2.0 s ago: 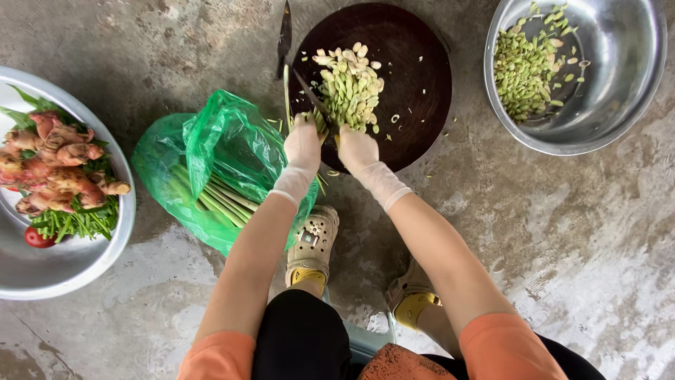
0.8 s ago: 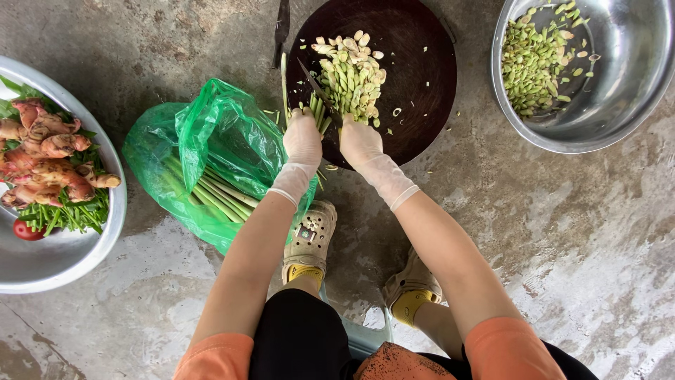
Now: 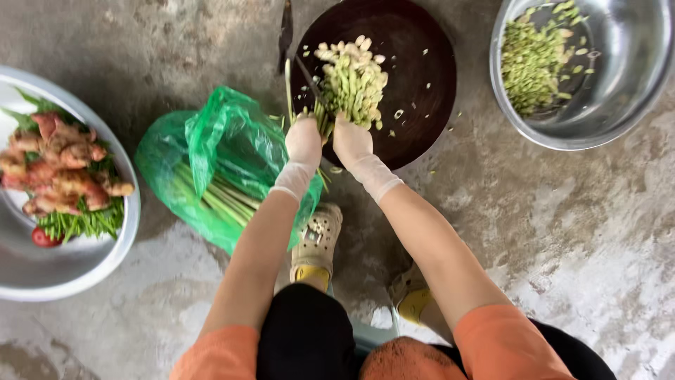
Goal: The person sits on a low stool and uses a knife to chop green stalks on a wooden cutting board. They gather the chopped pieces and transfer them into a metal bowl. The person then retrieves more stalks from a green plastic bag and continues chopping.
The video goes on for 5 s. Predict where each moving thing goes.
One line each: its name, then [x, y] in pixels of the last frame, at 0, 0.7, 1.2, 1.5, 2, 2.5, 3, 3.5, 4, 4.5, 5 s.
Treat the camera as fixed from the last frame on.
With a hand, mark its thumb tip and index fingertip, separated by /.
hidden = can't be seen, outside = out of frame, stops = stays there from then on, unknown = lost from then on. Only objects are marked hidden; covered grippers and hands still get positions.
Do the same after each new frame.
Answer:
large knife with wooden handle: [322, 99] [317, 103] [324, 103] [327, 109] [317, 108] [331, 101] [337, 110] [324, 102] [325, 101] [324, 107] [328, 107]
left hand: [321, 138]/[316, 128] [320, 131]/[313, 121] [317, 133]/[310, 128] [322, 133]/[314, 124] [313, 131]/[310, 120] [336, 144]/[315, 122] [329, 137]/[318, 125] [324, 132]/[317, 122] [327, 137]/[316, 123] stops
right hand: [341, 134]/[341, 124] [341, 135]/[344, 125] [346, 135]/[348, 129] [347, 137]/[347, 134] [336, 140]/[339, 134] [351, 131]/[355, 127] [365, 145]/[365, 130] [346, 137]/[348, 122] [347, 131]/[349, 125] [348, 136]/[351, 132] [348, 140]/[353, 130]

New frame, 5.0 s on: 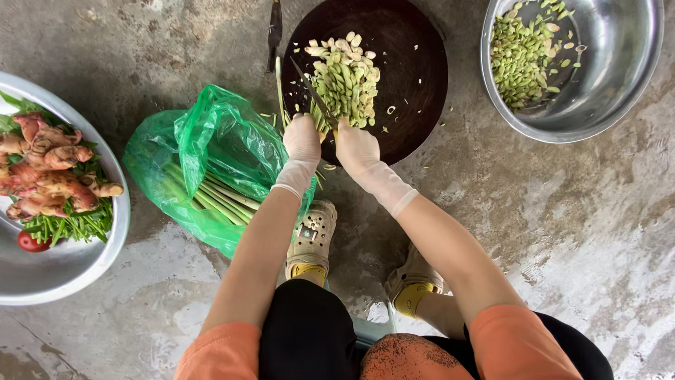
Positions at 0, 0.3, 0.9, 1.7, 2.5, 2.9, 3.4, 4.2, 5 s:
left hand: [318, 136]/[309, 127] [315, 127]/[311, 124] [320, 132]/[309, 122] [315, 127]/[311, 121] [309, 127]/[309, 127] [310, 123]/[311, 123] [311, 119]/[309, 116] [319, 133]/[308, 121] [313, 128]/[309, 123]

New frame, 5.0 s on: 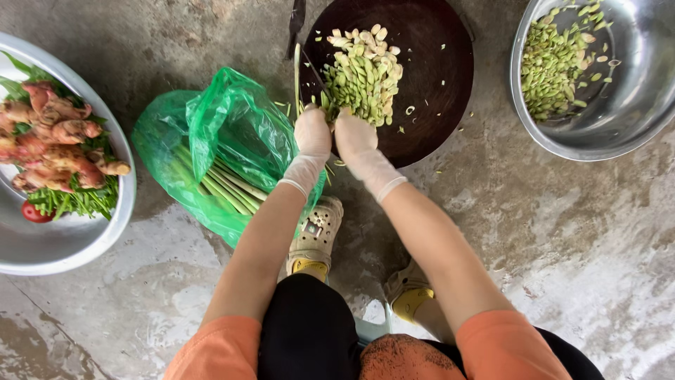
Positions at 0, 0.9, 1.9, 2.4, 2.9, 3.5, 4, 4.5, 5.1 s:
large knife with wooden handle: [327, 95] [328, 102] [327, 103] [337, 104] [328, 106] [332, 108] [329, 100] stops
right hand: [347, 127]/[350, 121] [347, 139]/[350, 132] [344, 137]/[348, 127] [358, 140]/[361, 136] [346, 135]/[351, 128] [355, 139]/[356, 138] [354, 139]/[357, 137] [349, 137]/[352, 132] [349, 132]/[351, 130]

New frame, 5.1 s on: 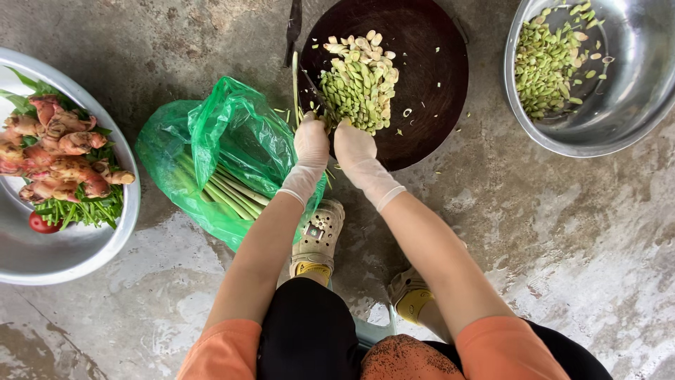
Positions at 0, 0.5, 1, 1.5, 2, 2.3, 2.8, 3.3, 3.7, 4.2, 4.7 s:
large knife with wooden handle: [325, 106] [327, 111] [331, 107] [329, 113] [326, 110] [326, 112] [322, 112] [326, 116] [434, 99] [449, 80] [449, 80]
shiny steel bowl: [598, 65] [598, 65] [598, 65] [598, 65] [598, 65] [598, 65] [598, 65] [598, 65] [598, 65] [603, 76] [579, 74]
left hand: [320, 122]/[319, 126] [327, 129]/[324, 125] [323, 126]/[324, 127] [320, 130]/[324, 125] [318, 131]/[321, 126] [321, 132]/[321, 127] [317, 126]/[308, 113] [322, 135]/[319, 118] [330, 121]/[326, 120] [339, 108]/[332, 101] [357, 82]/[328, 55]
right hand: [345, 134]/[347, 132] [351, 140]/[352, 139] [347, 138]/[349, 137] [347, 141]/[349, 131] [342, 143]/[348, 136] [343, 141]/[347, 137] [341, 142]/[344, 139] [334, 142]/[345, 144] [423, 128]/[442, 104] [516, 112]/[531, 88] [439, 78]/[454, 73]

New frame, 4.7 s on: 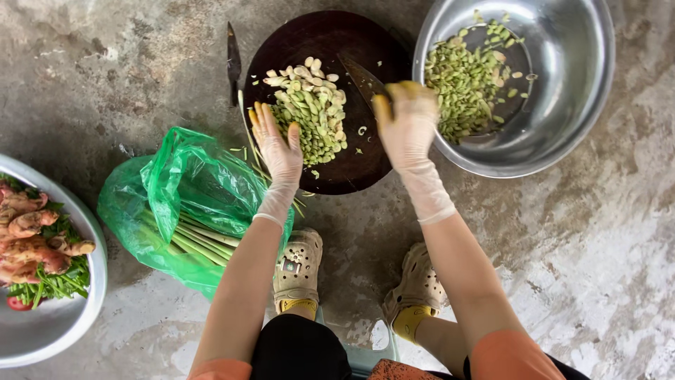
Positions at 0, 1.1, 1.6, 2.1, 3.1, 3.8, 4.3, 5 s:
pile of chopped lemongrass: [310, 112] [319, 108] [457, 107] [463, 99] [317, 129] [314, 126] [451, 110] [472, 82]
left hand: [297, 121]/[262, 101] [311, 86]/[312, 80] [475, 86]/[474, 81] [471, 66]/[465, 81] [308, 128]/[298, 102] [306, 98]/[310, 91] [465, 78]/[467, 71] [385, 93]/[383, 74]
right hand: [377, 102]/[393, 93] [324, 85]/[325, 77] [489, 96]/[481, 83] [468, 98]/[475, 86] [324, 133]/[327, 103] [320, 101]/[322, 88] [478, 91]/[478, 79] [457, 91]/[472, 73]

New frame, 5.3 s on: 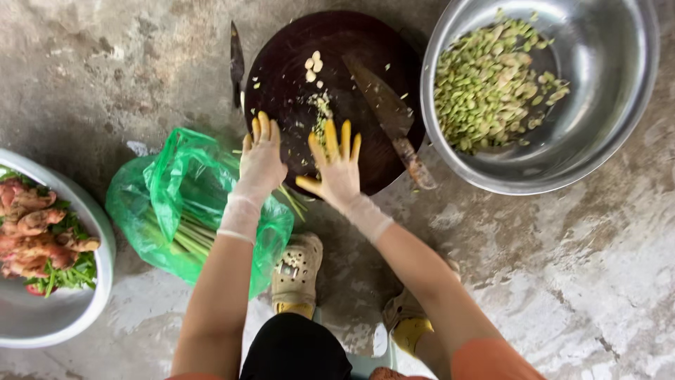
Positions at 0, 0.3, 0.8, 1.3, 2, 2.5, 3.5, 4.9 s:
bunch of long lemongrass stalks: [193, 236] [193, 236] [193, 236] [193, 236] [193, 236] [193, 236] [193, 236] [199, 223]
left hand: [287, 160]/[270, 112] [287, 173]/[279, 123] [285, 157]/[275, 118] [289, 171]/[277, 120] [296, 169]/[281, 119] [295, 164]/[280, 123] [292, 171]/[278, 122] [205, 251]/[205, 241]
right hand: [298, 180]/[312, 132] [291, 114]/[292, 73] [297, 80]/[310, 85] [503, 61]/[497, 67] [313, 117]/[292, 89] [335, 153]/[334, 152] [344, 143]/[340, 137] [226, 228]/[231, 207]

